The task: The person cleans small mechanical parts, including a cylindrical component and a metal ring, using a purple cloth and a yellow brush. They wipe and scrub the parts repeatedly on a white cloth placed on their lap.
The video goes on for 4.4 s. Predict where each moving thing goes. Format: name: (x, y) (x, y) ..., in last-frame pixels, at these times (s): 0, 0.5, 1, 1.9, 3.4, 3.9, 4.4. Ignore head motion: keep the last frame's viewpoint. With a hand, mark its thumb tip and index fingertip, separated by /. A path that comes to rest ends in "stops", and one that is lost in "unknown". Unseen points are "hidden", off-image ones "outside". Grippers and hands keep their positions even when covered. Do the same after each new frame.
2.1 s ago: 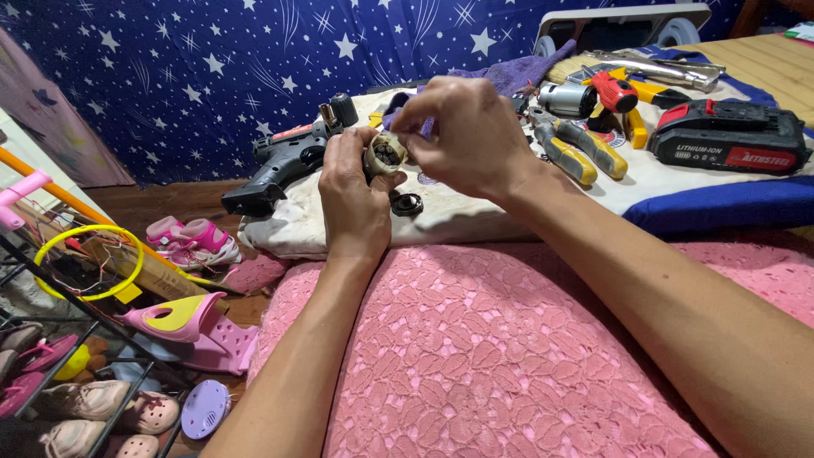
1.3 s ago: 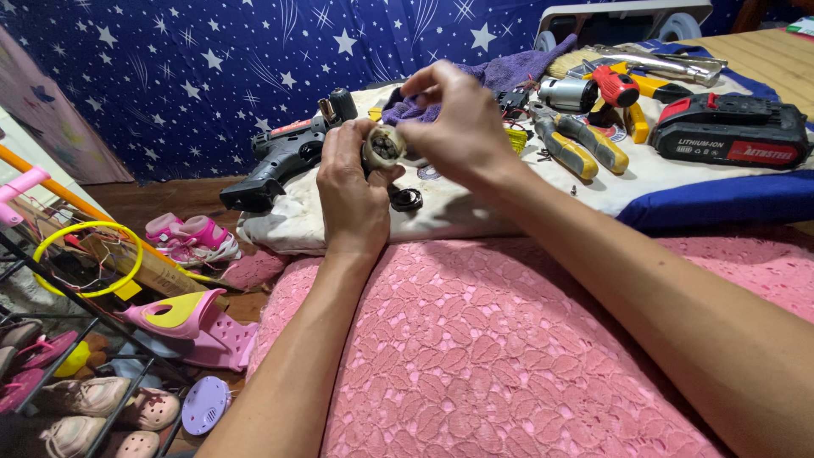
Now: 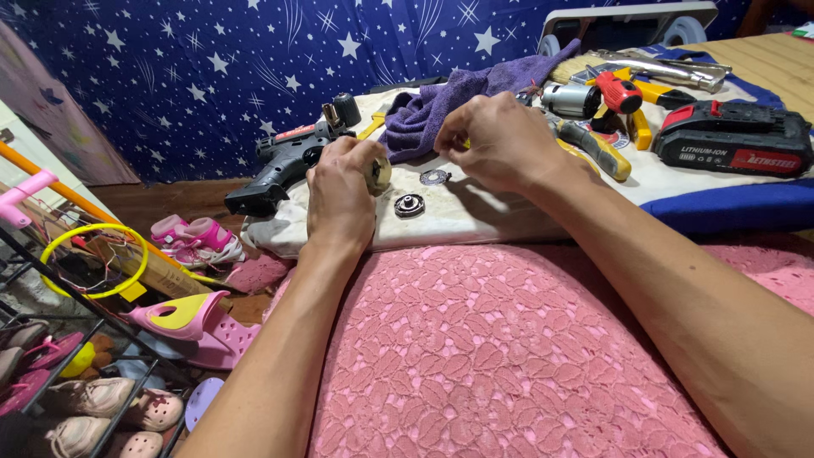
cream and black cylindrical gearbox: (376, 173) (377, 173) (374, 170) (359, 163) stops
small round metal gear: (410, 202) (410, 202) (408, 201) (414, 199) (394, 190) stops
left hand: (366, 180)/(383, 154) (373, 190)/(378, 139) (354, 184)/(370, 141) (405, 199)/(397, 202) (386, 182)/(379, 186) (381, 181)/(374, 184) (385, 182)/(380, 187)
right hand: (449, 153)/(441, 149) (416, 198)/(414, 177) (418, 214)/(423, 188) (441, 175)/(426, 168) (414, 215)/(434, 192) (418, 214)/(425, 186) (427, 205)/(443, 185)

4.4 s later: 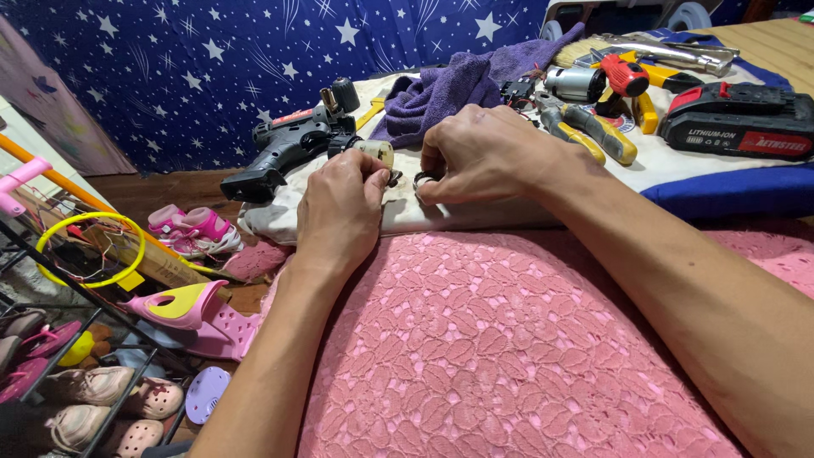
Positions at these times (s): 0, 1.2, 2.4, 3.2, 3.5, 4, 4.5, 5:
cream and black cylindrical gearbox: (361, 150) (361, 150) (354, 142) (351, 144) stops
dark metal ring: (424, 186) (434, 139) (431, 162) stops
small round metal gear: (393, 178) (424, 191) stops
left hand: (385, 171)/(380, 176) (408, 176)/(410, 169) (351, 164)/(349, 125) (356, 173)/(346, 127) (354, 170)/(344, 129) stops
right hand: (428, 193)/(444, 173) (433, 146)/(447, 130) (435, 171)/(445, 153) stops

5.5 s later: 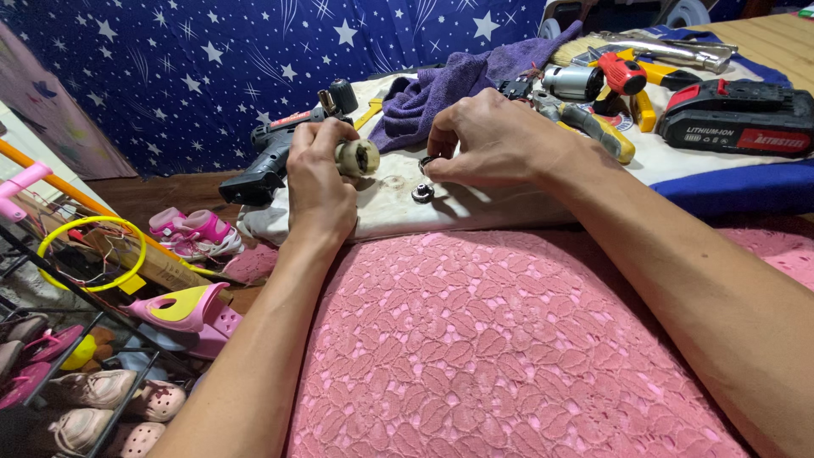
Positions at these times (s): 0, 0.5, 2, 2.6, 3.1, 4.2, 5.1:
cream and black cylindrical gearbox: (355, 158) (363, 164) hidden hidden hidden (333, 158) (333, 158)
dark metal ring: (427, 164) (426, 166) (418, 129) (413, 128) (412, 127) hidden hidden
left hand: (344, 176)/(353, 143) (344, 182)/(364, 137) (407, 138)/(397, 141) (411, 134)/(399, 143) (415, 135)/(401, 138) (411, 114)/(405, 109) (402, 58)/(411, 97)
right hand: (432, 173)/(443, 159) (427, 174)/(437, 161) (431, 105)/(424, 127) (425, 128)/(418, 136) (430, 124)/(420, 103) (420, 91)/(422, 79) (436, 70)/(431, 84)

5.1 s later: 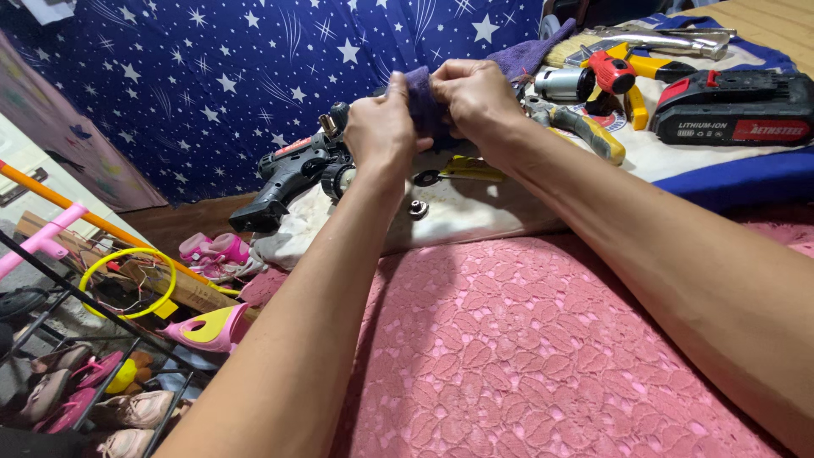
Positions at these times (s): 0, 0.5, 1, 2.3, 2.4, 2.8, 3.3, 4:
purple cloth: (426, 104) (423, 117) (431, 109) (428, 116) (429, 117) (428, 113) (430, 131) (425, 119)
left hand: (396, 76)/(409, 111) (426, 93)/(416, 116) (404, 110)/(393, 98) (415, 85)/(403, 103) (411, 83)/(399, 100) (398, 102)/(392, 91) (408, 91)/(408, 114) (409, 93)/(404, 89)
right hand: (431, 83)/(427, 97) (432, 110)/(435, 108) (436, 82)/(435, 97) (436, 97)/(437, 92) (438, 93)/(441, 89) (445, 89)/(453, 87) (424, 90)/(430, 91) (431, 107)/(437, 100)

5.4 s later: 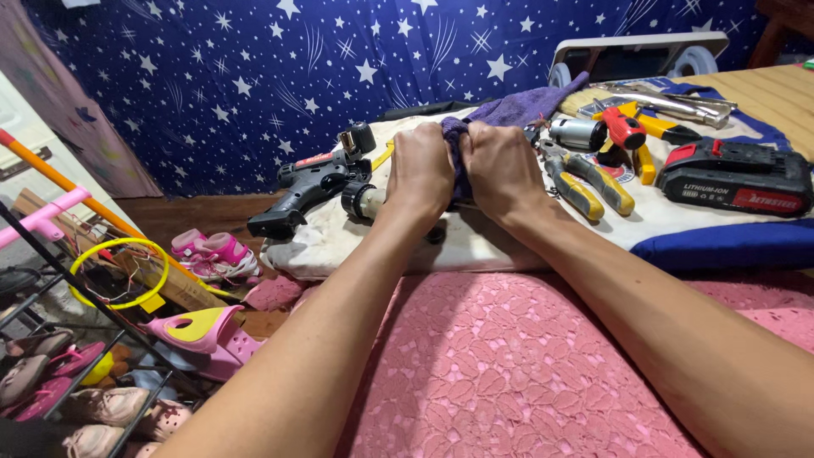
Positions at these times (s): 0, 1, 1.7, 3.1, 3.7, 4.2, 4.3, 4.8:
left hand: (444, 140)/(442, 145) (444, 149)/(442, 140) (439, 134)/(438, 143) (442, 146)/(438, 147) (457, 130)/(448, 142) (445, 136)/(439, 133) (447, 138)/(439, 138) (459, 149)/(449, 94)
right hand: (466, 133)/(472, 155) (472, 136)/(470, 118) (458, 127)/(467, 139) (458, 143)/(460, 132) (471, 144)/(468, 136) (460, 146)/(466, 149) (462, 144)/(463, 141) (474, 123)/(478, 140)

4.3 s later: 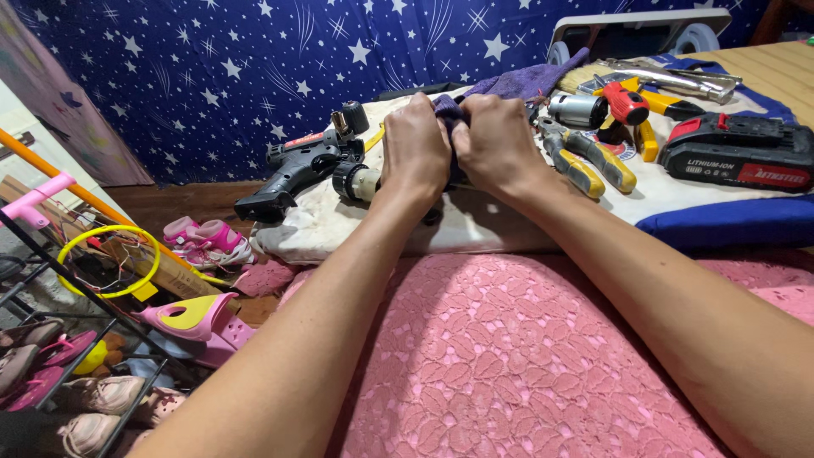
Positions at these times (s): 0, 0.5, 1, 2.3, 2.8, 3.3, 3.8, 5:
dark metal ring: hidden hidden hidden hidden hidden hidden (433, 133) (410, 180)
left hand: (439, 114)/(431, 115) (451, 125)/(440, 67) (436, 116)/(441, 99) (419, 124)/(427, 116) (434, 119)/(416, 115) (431, 126)/(424, 129) (427, 131)/(424, 129) (396, 189)/(400, 176)
right hand: (455, 120)/(456, 117) (467, 98)/(471, 116) (470, 98)/(475, 101) (461, 117)/(472, 127) (443, 100)/(455, 102) (462, 103)/(466, 98) (502, 83)/(495, 84) (425, 174)/(419, 176)

